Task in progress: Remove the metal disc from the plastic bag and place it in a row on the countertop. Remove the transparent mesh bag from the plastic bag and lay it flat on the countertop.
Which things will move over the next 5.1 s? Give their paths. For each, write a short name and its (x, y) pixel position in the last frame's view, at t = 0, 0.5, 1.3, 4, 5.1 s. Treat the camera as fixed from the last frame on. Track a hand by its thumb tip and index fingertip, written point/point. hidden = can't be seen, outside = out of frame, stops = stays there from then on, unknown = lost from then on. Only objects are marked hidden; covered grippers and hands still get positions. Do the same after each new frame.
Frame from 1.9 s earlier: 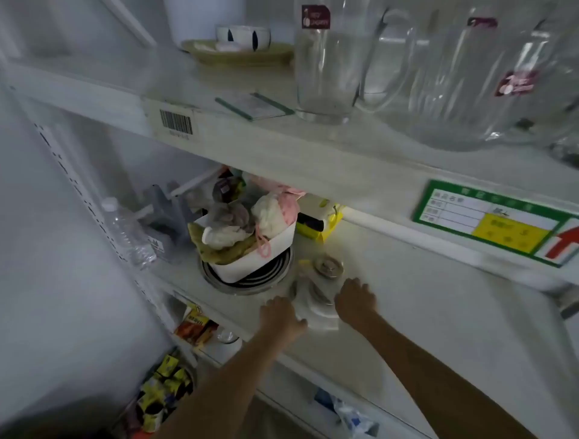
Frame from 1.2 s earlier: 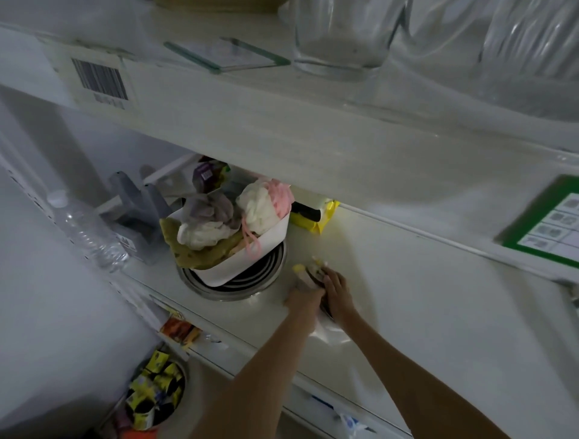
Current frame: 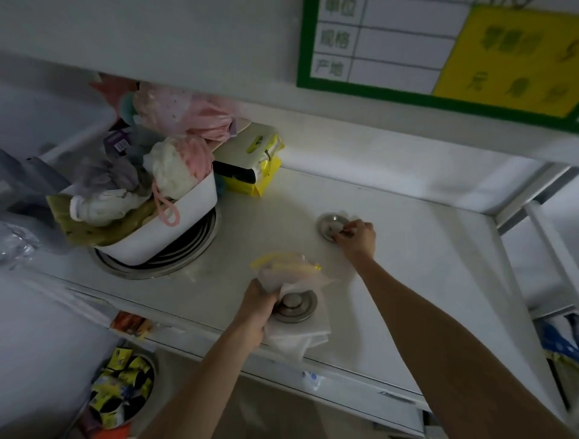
medium metal disc: (294, 304) (314, 289) (307, 285) (335, 267) (335, 267)
yellow-trimmed mesh bag: (285, 278) (295, 264) (275, 263) (287, 274) (373, 309)
left hand: (294, 285)/(293, 278) (309, 271)/(303, 265) (280, 270)/(269, 271) (284, 276)/(304, 281) (381, 333)/(367, 310)
right hand: (334, 234)/(344, 230) (323, 260)/(331, 253) (317, 287)/(317, 296) (359, 295)/(356, 299) (395, 305)/(393, 305)

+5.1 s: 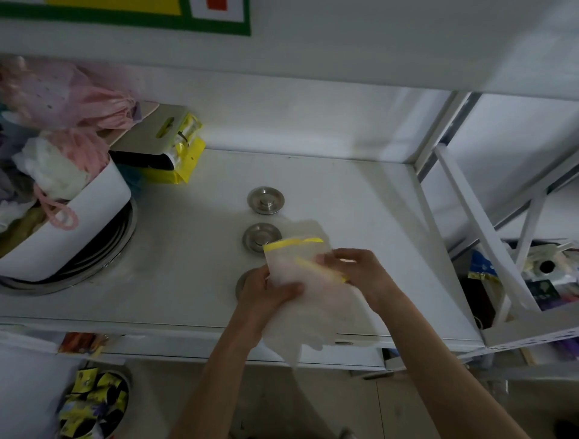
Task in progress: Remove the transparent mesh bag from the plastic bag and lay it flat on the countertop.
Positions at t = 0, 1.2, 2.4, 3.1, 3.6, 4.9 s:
yellow-trimmed mesh bag: (299, 269) (330, 220) stops
yellow-trimmed mesh bag: (317, 294) (306, 285) (332, 288) (386, 262) (383, 219) (385, 223)
orange-trimmed mesh bag: hidden hidden hidden (330, 284) (313, 277) (338, 289)
pink-trimmed mesh bag: hidden hidden hidden (308, 284) (303, 278) (279, 287)
left hand: (306, 289)/(296, 272) (307, 274)/(303, 263) (320, 278)/(327, 271) (311, 267)/(317, 264) (297, 256)/(300, 259) (239, 245)/(254, 256)
right hand: (317, 261)/(318, 261) (340, 221)/(340, 225) (354, 274)/(351, 280) (407, 244)/(403, 250) (399, 215)/(394, 220) (355, 278)/(355, 281)

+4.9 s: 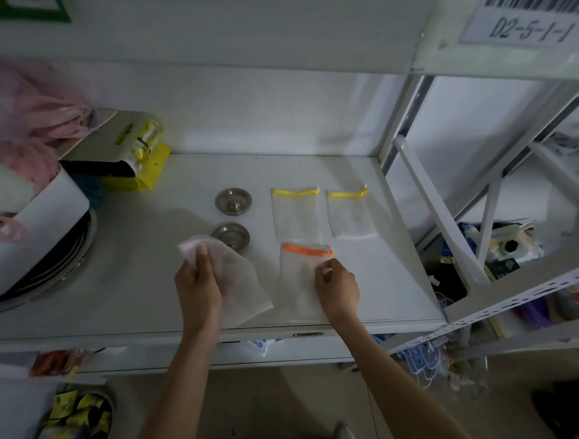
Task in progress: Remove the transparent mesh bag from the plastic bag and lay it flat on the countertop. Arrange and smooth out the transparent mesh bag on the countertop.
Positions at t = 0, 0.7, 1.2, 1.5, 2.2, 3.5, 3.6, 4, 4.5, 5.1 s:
large metal disc: (223, 289) (223, 289) (223, 289) (223, 289) (229, 286) (224, 278) stops
pink-trimmed mesh bag: (230, 281) (348, 280) (369, 273) (367, 272) (361, 268) stops
left hand: (198, 245)/(214, 255) (333, 244)/(347, 249) (352, 262)/(344, 246) (345, 265)/(347, 265) (252, 297)/(214, 268) (298, 304)/(296, 270) (300, 311)/(297, 280) (283, 299)/(282, 276) (306, 302)/(305, 267) (300, 301)/(299, 270)
right hand: (322, 270)/(323, 273) (357, 251)/(352, 268) (382, 254)/(383, 254) (378, 257)/(383, 250) (253, 261)/(253, 241) (302, 232)/(302, 219) (304, 236)/(304, 223) (296, 236)/(302, 218) (278, 244)/(279, 227) (276, 243)/(277, 225)

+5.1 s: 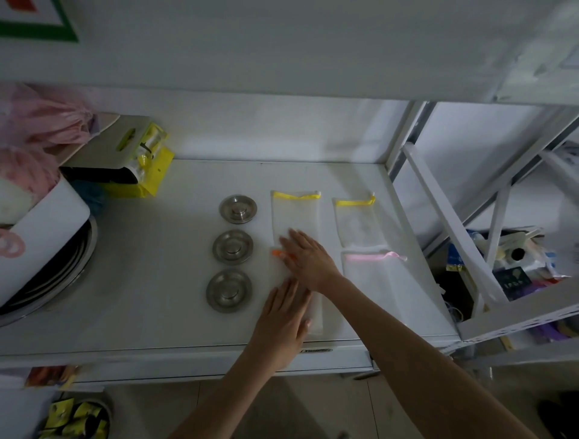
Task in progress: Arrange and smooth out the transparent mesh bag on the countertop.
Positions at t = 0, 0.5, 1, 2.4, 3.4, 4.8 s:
left hand: (308, 316)/(306, 283) (394, 344)/(380, 313) (400, 334)/(377, 312) (351, 339)/(323, 309) (356, 340)/(332, 303) (322, 305)/(299, 282)
right hand: (282, 254)/(283, 235) (361, 241)/(362, 233) (353, 240)/(354, 226) (342, 259)/(340, 240) (356, 261)/(356, 245) (312, 213)/(316, 193)

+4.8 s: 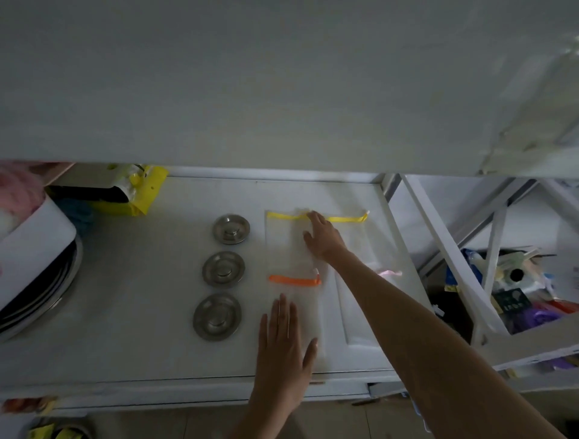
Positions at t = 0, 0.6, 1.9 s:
left hand: (314, 334)/(291, 308) (305, 365)/(290, 329) (306, 360)/(296, 334)
right hand: (306, 234)/(311, 213) (318, 235)/(316, 215) (313, 235)/(307, 214)

